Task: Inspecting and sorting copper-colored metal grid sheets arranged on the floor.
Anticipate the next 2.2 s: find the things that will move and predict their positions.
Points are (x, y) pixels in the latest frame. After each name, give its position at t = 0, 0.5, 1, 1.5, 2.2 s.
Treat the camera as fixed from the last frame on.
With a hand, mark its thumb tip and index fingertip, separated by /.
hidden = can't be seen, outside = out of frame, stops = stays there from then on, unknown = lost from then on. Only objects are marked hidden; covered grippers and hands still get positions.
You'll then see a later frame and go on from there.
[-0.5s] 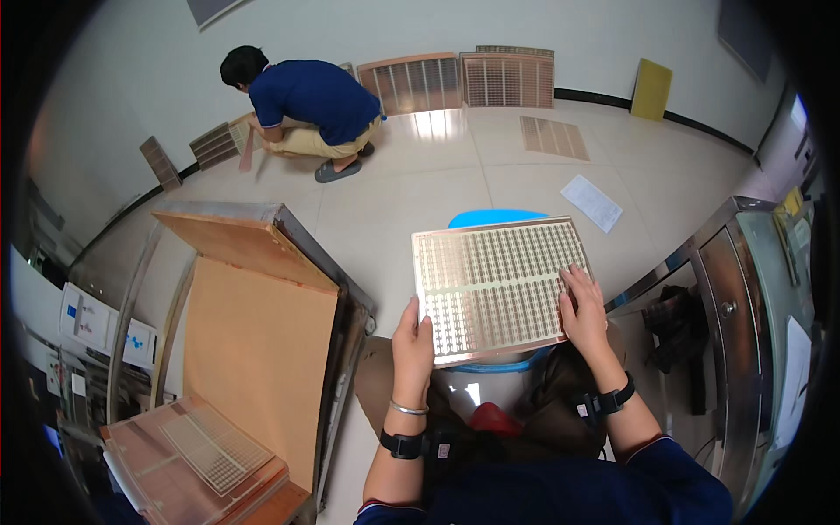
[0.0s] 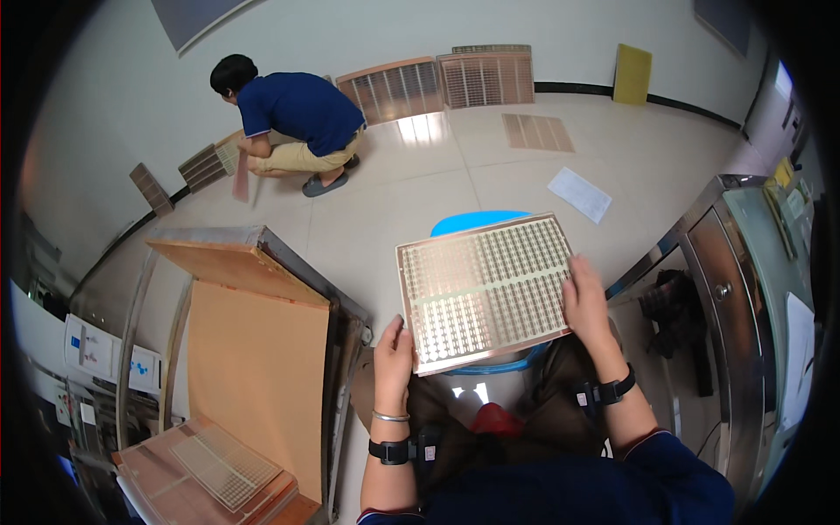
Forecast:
left hand: (406, 330)/(399, 315) (410, 329)/(402, 314) (254, 450)/(246, 444) (297, 401)/(295, 390) (232, 499)/(221, 499)

